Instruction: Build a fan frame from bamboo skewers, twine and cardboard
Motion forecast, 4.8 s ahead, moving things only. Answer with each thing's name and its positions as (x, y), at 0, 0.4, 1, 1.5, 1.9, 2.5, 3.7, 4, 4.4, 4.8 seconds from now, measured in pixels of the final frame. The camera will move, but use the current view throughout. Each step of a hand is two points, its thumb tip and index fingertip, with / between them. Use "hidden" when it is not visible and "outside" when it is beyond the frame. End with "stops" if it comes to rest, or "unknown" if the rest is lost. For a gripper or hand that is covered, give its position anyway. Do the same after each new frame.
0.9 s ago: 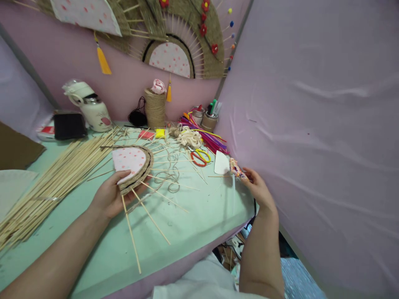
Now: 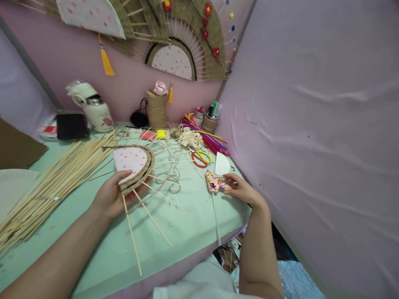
semicircular cardboard fan frame with skewers: (133, 167) (132, 167) (136, 167) (132, 173) (130, 173) (126, 163) (132, 164) (125, 164) (136, 167) (142, 166)
white paper plate cutout: (222, 164) (220, 164) (214, 123) (119, 155) outside stops
left hand: (133, 174)/(142, 168) (134, 174)/(142, 169) (137, 175)/(147, 170) (136, 174)/(144, 171) (132, 173)/(139, 169) (126, 171)/(140, 166) (125, 172)/(142, 167) (124, 172)/(136, 166) (137, 177)/(147, 167) (144, 175)/(122, 153)
right hand: (224, 189)/(223, 175) (218, 167)/(225, 155) (224, 126)/(224, 126) outside outside (209, 152)/(211, 150) (175, 178)/(175, 171) (155, 201)/(150, 201) (132, 195)/(142, 171) (137, 191)/(149, 166)

